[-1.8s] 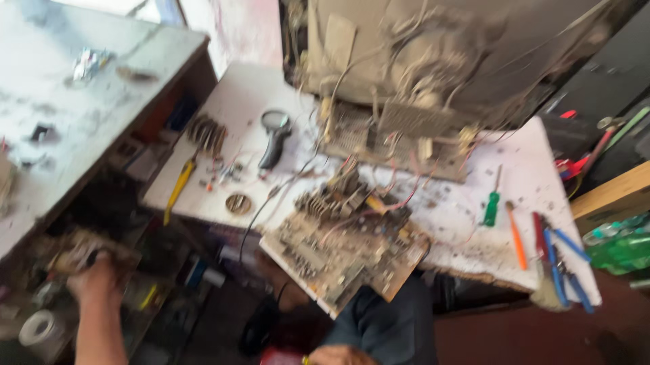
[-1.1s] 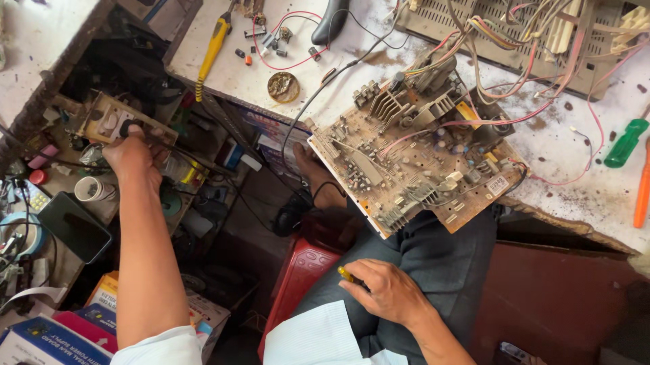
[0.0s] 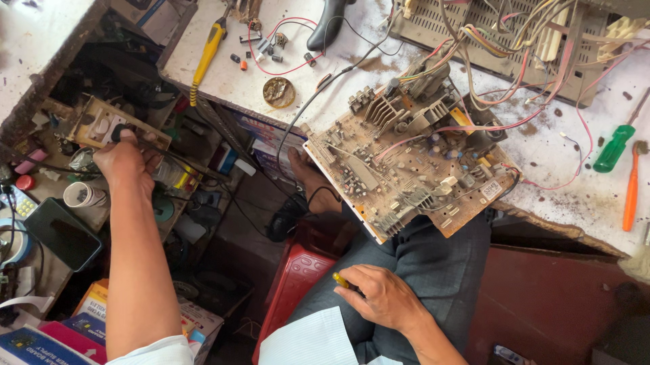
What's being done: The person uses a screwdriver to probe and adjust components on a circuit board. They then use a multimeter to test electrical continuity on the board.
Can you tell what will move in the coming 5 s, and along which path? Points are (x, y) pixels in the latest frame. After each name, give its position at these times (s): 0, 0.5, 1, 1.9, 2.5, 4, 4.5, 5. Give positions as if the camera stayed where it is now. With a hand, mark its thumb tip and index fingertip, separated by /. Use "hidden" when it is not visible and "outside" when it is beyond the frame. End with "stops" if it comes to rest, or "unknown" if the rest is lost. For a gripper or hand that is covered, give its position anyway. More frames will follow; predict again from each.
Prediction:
thin yellow screwdriver: (341, 280) (341, 279) (341, 280) (341, 280) (341, 287) hidden (326, 273) (324, 270)
left hand: (128, 129)/(136, 131) (128, 129)/(136, 131) (128, 128)/(136, 131) (127, 130)/(136, 132) (128, 128)/(134, 129) (138, 130)/(132, 122) (132, 135)/(124, 131) (139, 136)/(125, 141)
right hand: (338, 290)/(345, 279) (337, 290)/(344, 278) (338, 290)/(343, 278) (338, 290)/(345, 279) (338, 296)/(342, 285) (338, 263)/(333, 259) (329, 281)/(327, 277) (326, 277)/(326, 270)

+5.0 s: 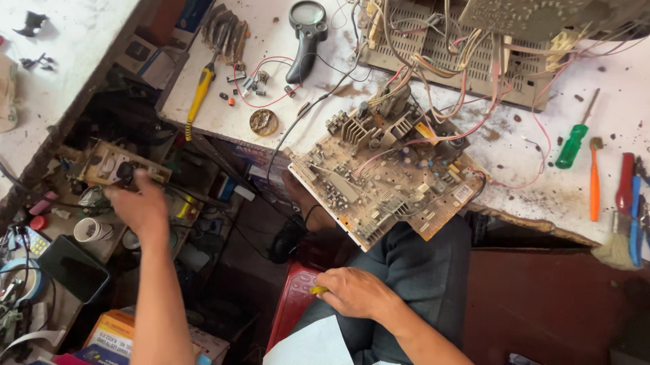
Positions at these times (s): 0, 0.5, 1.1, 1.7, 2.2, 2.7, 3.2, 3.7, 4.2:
dusty brown circuit board: (386, 173) (386, 173) (396, 172) (392, 170) (388, 176) (382, 188) (389, 177) (385, 175) (388, 180)
left hand: (138, 175)/(125, 181) (340, 122)/(325, 121) (366, 118)/(357, 102) (369, 121)/(357, 103) (362, 118)/(348, 105) (362, 122)/(350, 112) (362, 120)/(347, 112) (364, 113)/(347, 105) (364, 114)/(358, 104)

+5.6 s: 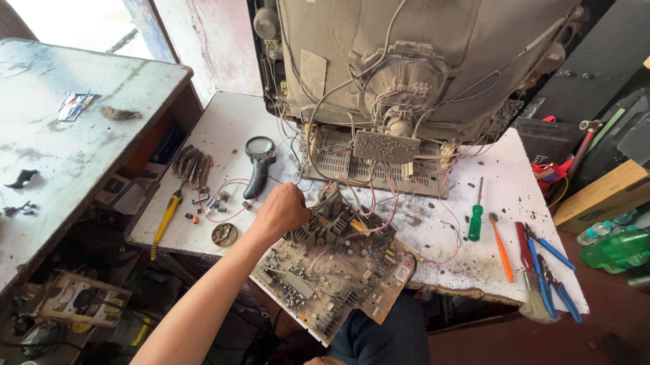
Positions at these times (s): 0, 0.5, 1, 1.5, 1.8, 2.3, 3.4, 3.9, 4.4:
dusty brown circuit board: (335, 272) (335, 265) (337, 264) (328, 257) stops
left hand: (306, 213)/(300, 210) (309, 214)/(303, 211) (308, 213)/(300, 211) (279, 216)/(278, 213) (300, 233)/(301, 225) (280, 227)/(280, 222) (298, 271)/(306, 251) (295, 276)/(299, 260) (293, 278)/(307, 254)

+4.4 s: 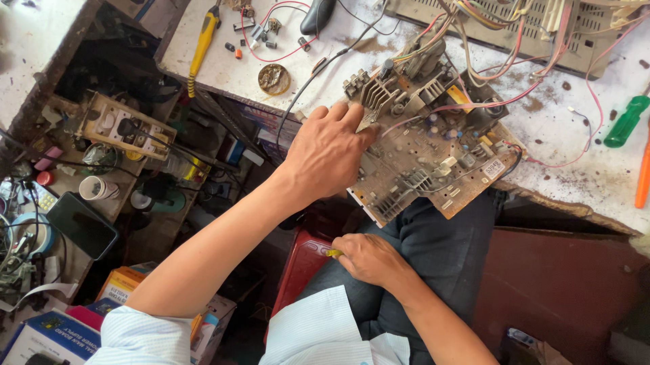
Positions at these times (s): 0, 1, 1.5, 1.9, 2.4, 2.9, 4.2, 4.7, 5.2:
dusty brown circuit board: (416, 141) (416, 141) (416, 141) (416, 141) (416, 141) (403, 142) (411, 166) (419, 171) (422, 167)
thin yellow screwdriver: (334, 253) (333, 254) (330, 255) (325, 267) (487, 184) (442, 138) (561, 235) (562, 255) (464, 224)
left hand: (353, 157)/(376, 130) (293, 184)/(284, 177) (308, 184)/(299, 180) (301, 174)/(293, 168) (308, 142)/(296, 118) (319, 138)/(291, 132) (336, 206)/(296, 183) (337, 212)/(303, 192) (336, 210)/(308, 199)
right hand: (337, 258)/(340, 253) (334, 260)/(337, 254) (331, 259)/(339, 254) (326, 276)/(326, 269) (489, 190)/(492, 175) (436, 136)/(443, 125) (582, 238)/(562, 247) (580, 268)/(564, 270) (462, 227)/(472, 219)

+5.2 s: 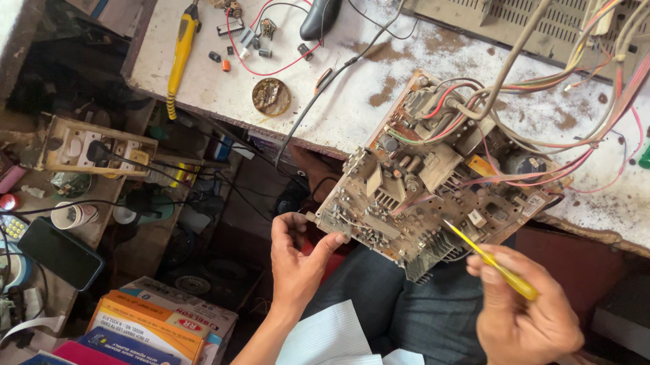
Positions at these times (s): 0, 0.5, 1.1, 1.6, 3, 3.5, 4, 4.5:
thin yellow screwdriver: (493, 262) (446, 217) (439, 271) (444, 279) (402, 185) (397, 167) (431, 180) (413, 170)
left hand: (342, 236)/(308, 221) (341, 235)/(307, 225) (347, 234)/(310, 194) (345, 233)/(374, 149) (348, 231)/(332, 147) (346, 233)/(320, 165) stops
right hand: (491, 264)/(503, 256) (442, 220)/(454, 207) (434, 265)/(436, 257) (436, 276)/(444, 264) (404, 194)/(410, 180) (398, 170)/(403, 157) (430, 185)/(440, 172) (415, 178)/(422, 166)

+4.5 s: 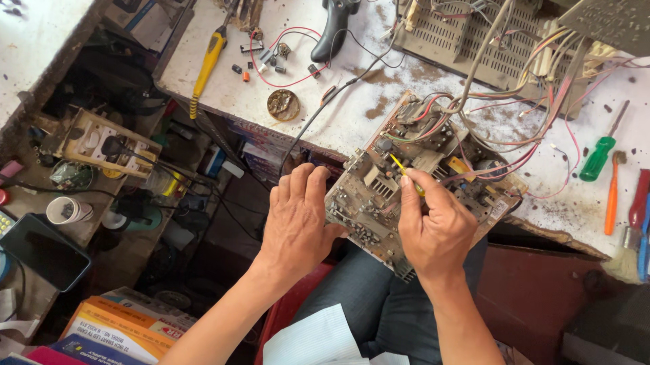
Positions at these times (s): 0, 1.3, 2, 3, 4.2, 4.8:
dusty brown circuit board: (418, 185) (416, 192) (412, 204) (423, 184) (418, 179) (417, 179)
thin yellow screwdriver: (405, 172) (396, 162) (396, 170) (443, 221) (430, 232) (442, 253)
left hand: (342, 231)/(323, 168) (333, 229)/(319, 165) (332, 235)/(312, 166) (344, 228)/(312, 172) stops
right hand: (407, 178)/(413, 170) (400, 173)/(405, 163) (399, 181)/(405, 169) (446, 233)/(460, 221) (418, 220)/(426, 191) (421, 234)/(419, 221)

